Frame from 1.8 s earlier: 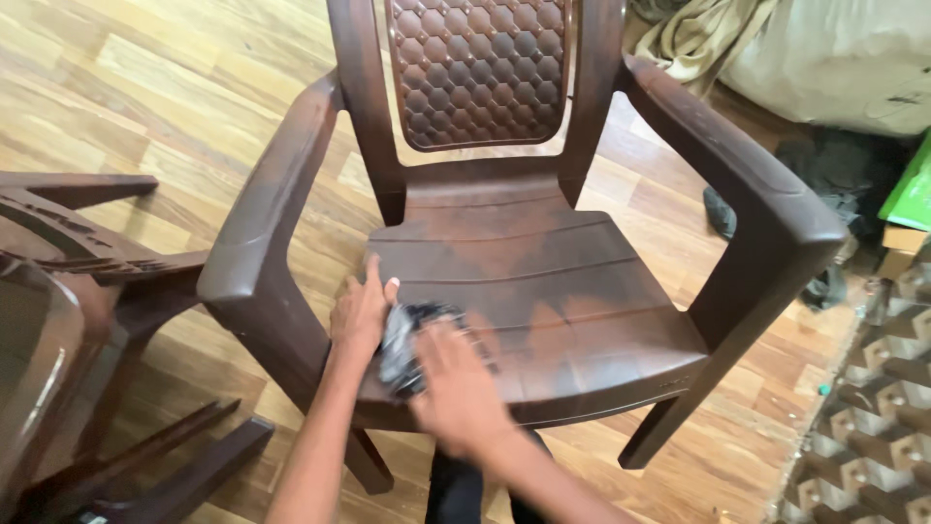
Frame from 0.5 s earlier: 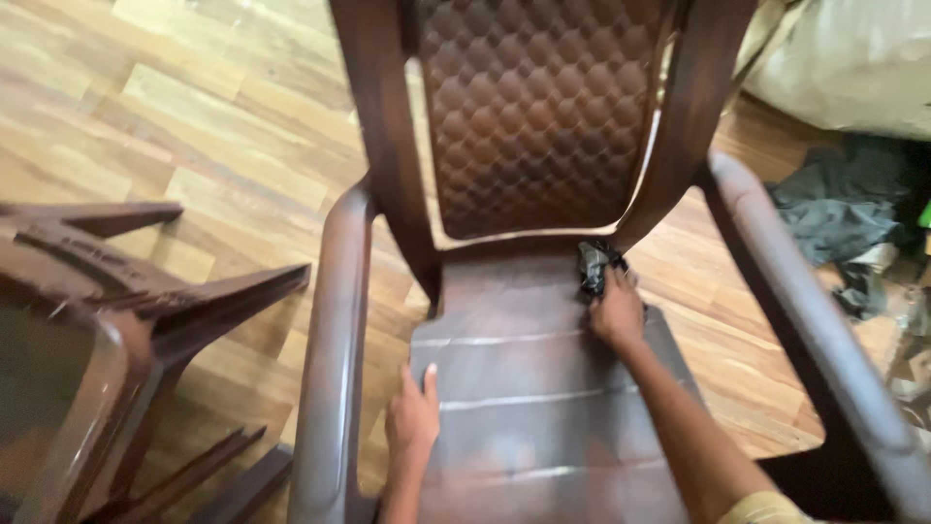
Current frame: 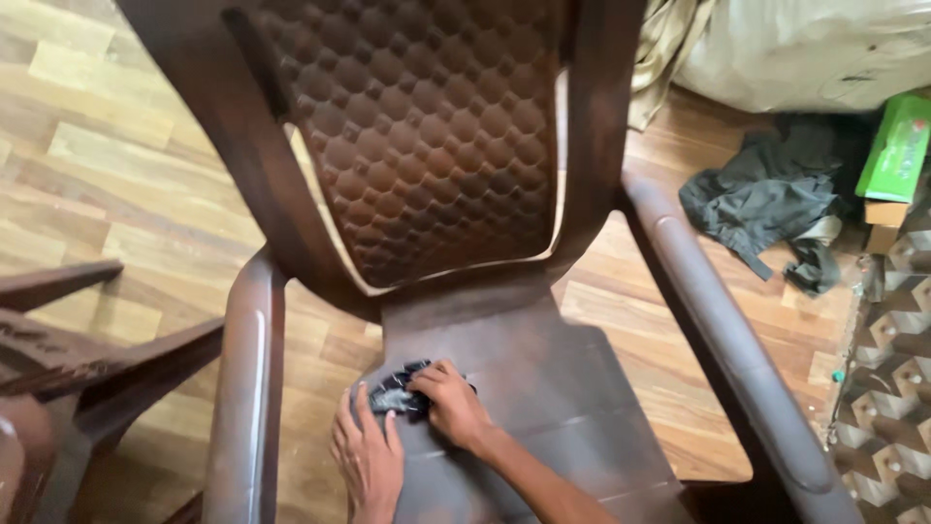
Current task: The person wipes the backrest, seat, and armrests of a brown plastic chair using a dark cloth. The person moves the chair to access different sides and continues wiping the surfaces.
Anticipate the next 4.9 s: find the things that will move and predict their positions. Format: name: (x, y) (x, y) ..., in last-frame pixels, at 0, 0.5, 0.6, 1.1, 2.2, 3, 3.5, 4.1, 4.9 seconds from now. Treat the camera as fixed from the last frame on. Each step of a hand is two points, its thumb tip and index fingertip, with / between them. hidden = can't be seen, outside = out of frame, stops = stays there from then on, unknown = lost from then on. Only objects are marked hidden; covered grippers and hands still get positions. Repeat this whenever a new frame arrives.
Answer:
dark checked cloth: (404, 393) (578, 108) (586, 61) (450, 10) (266, 86) (604, 3) (612, 205) (695, 333) (633, 252)
left hand: (391, 411)/(359, 385) (462, 89)/(420, 20) (459, 43)/outside (443, 72)/outside (313, 111)/(215, 60) (301, 121)/(168, 72) (324, 297)/(270, 288) (331, 332)/(282, 299) (303, 328)/(252, 300)
right hand: (446, 400)/(419, 377) (606, 150)/(605, 94) (612, 95)/(613, 35) (503, 53)/outside (319, 89)/(276, 53) (628, 18)/outside (608, 190)/(611, 193) (676, 356)/(720, 350) (625, 279)/(657, 241)

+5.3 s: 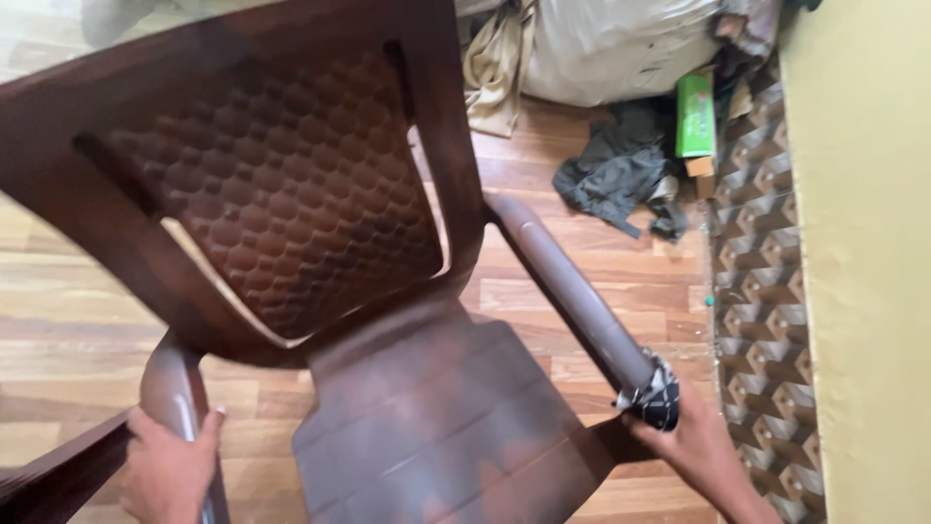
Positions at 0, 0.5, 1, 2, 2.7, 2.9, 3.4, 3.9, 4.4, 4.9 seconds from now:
brown plastic armchair: (386, 323) (376, 335) (406, 377) outside (402, 480) stops
dark checked cloth: (653, 396) (625, 328) (577, 273) (607, 279) (447, 521) outside outside outside outside outside
left hand: (221, 415)/(135, 420) outside outside outside outside outside outside outside outside outside
right hand: (623, 414)/(650, 364) (611, 355)/(635, 317) (578, 306)/(609, 261) (586, 314)/(598, 273) outside/(450, 510) outside outside outside outside outside

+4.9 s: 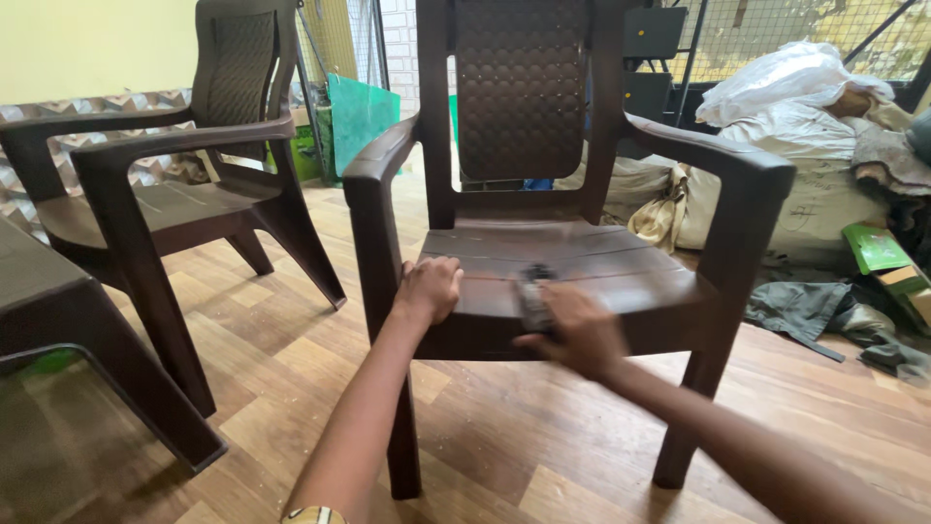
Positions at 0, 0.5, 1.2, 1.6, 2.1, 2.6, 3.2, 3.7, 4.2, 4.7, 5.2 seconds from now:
dark checked cloth: (535, 300) (508, 304) (461, 296) (402, 296) (387, 323) (342, 268) (404, 282) (384, 208) (387, 230) (398, 243) (390, 254)
left hand: (457, 270)/(455, 275) (455, 274)/(449, 274) (450, 263)/(453, 259) (372, 203)/(338, 183) (348, 265)/(379, 281) (365, 285)/(381, 291) (352, 220)/(372, 241) (346, 229)/(367, 252) (350, 234)/(378, 268) (359, 242)/(377, 272) (359, 243)/(374, 272)
right hand: (526, 340)/(545, 289) (520, 350)/(513, 289) (459, 354)/(468, 283) (406, 335)/(397, 287) (417, 326)/(388, 314) (373, 289)/(357, 262) (394, 292)/(404, 254) (359, 231)/(386, 186) (392, 243)/(386, 212) (404, 243)/(391, 222) (391, 238)/(394, 231)

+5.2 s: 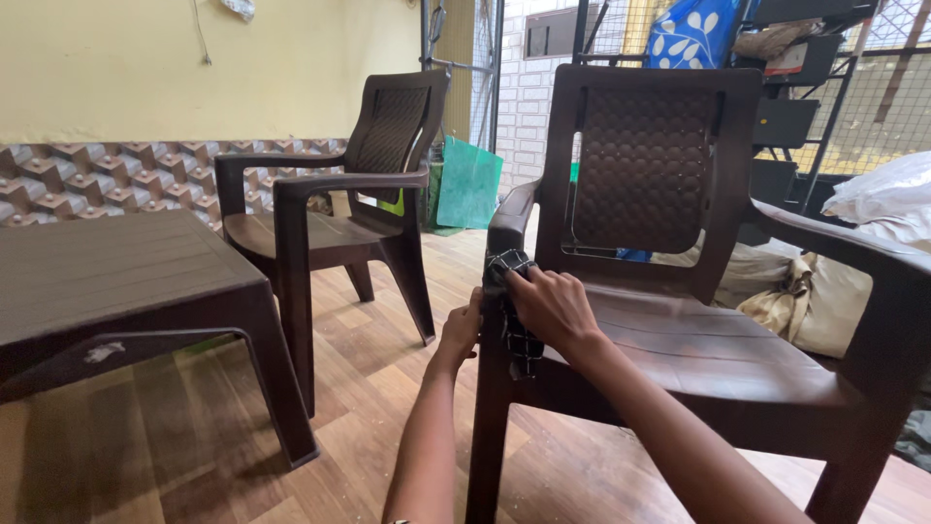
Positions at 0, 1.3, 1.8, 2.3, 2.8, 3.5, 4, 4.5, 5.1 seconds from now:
dark checked cloth: (514, 303) (464, 290) (470, 336) (538, 346) (549, 335) (612, 321) (595, 350) (573, 385) (749, 407)
left hand: (480, 289)/(486, 318) (464, 332)/(489, 362) (479, 351)/(485, 380) (467, 297)/(481, 327) (474, 276)/(488, 295) (523, 268)/(484, 247) (525, 274)/(482, 244) (524, 275)/(483, 250) (532, 275)/(490, 257)
right hand: (516, 288)/(519, 283) (487, 316)/(481, 306) (500, 345)/(485, 328) (546, 380)/(550, 364) (501, 370)/(534, 350) (610, 346)/(624, 354) (610, 376)/(599, 340) (575, 407)/(560, 355) (759, 440)/(734, 375)

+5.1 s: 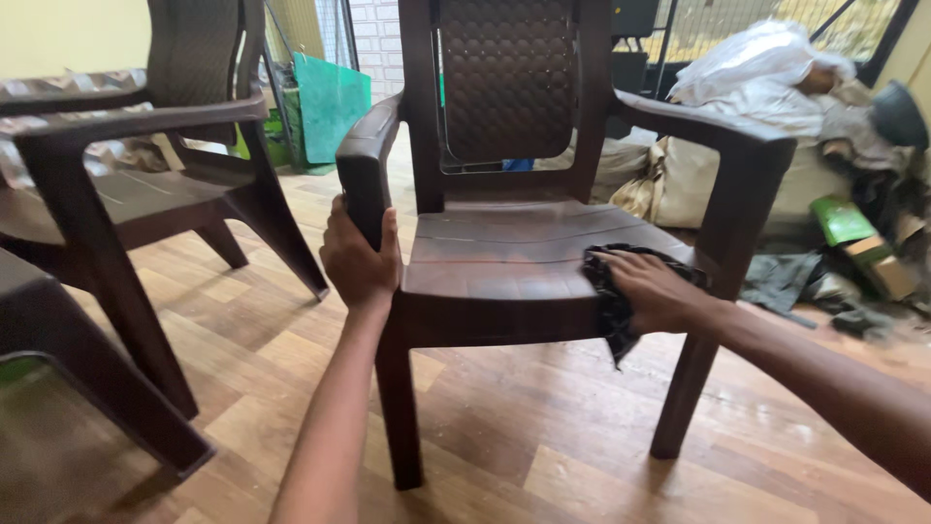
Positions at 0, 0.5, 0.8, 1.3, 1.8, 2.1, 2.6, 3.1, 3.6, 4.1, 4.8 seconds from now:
dark checked cloth: (618, 298) (471, 305) (573, 306) (693, 217) (692, 252) (710, 205) (726, 219) (661, 275) (445, 306) (351, 224) (376, 292)
left hand: (392, 207)/(340, 194) (381, 204)/(318, 187) (377, 202)/(310, 188) (376, 203)/(313, 187) (373, 202)/(311, 186) (372, 210)/(310, 194) (377, 216)/(313, 198) (389, 205)/(326, 197) (343, 186)/(331, 207) (344, 252)/(364, 261) (354, 296)/(356, 302)
right hand: (628, 325)/(604, 272) (465, 346)/(454, 281) (573, 351)/(562, 282) (711, 208)/(702, 189) (717, 236)/(717, 214) (737, 184)/(750, 158) (754, 208)/(771, 181) (672, 263)/(678, 249) (414, 345)/(394, 322) (352, 248)/(340, 209) (392, 310)/(352, 282)

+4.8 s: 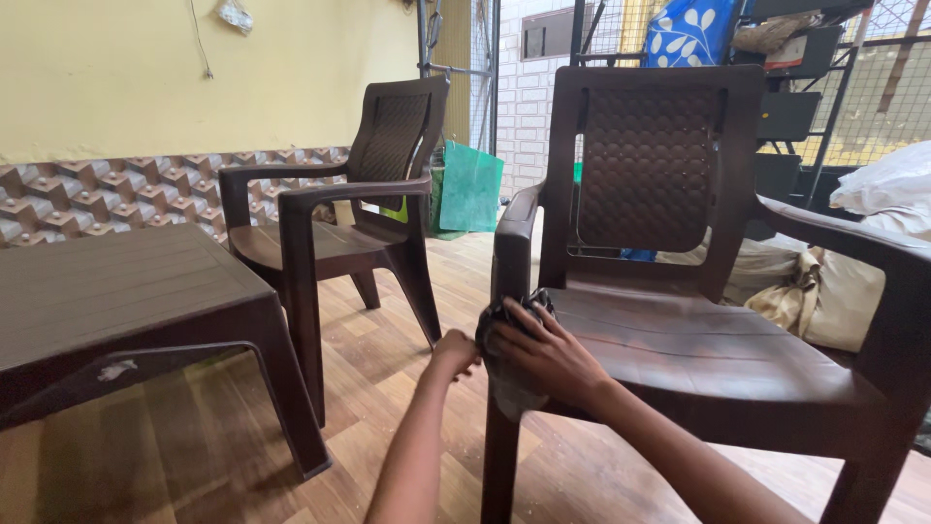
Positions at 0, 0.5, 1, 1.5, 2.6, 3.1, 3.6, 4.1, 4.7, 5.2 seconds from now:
dark checked cloth: (512, 349) (582, 345) (553, 349) (498, 308) (523, 373) (600, 395) (684, 407) (673, 407) (572, 379) (570, 379)
left hand: (479, 350)/(479, 356) (502, 354)/(481, 314) (497, 289)/(488, 300) (468, 300)/(489, 314) (487, 353)/(486, 364) (480, 422)/(463, 412) (561, 431)/(524, 441) (566, 429)/(542, 437) (562, 380)/(554, 409) (560, 380)/(560, 406)
right hand: (523, 368)/(494, 337) (601, 343)/(600, 331) (575, 338)/(560, 312) (498, 335)/(487, 295) (521, 392)/(495, 369) (617, 411)/(591, 354) (717, 441)/(690, 350) (702, 443)/(682, 354) (582, 414)/(576, 345) (575, 416)/(570, 338)

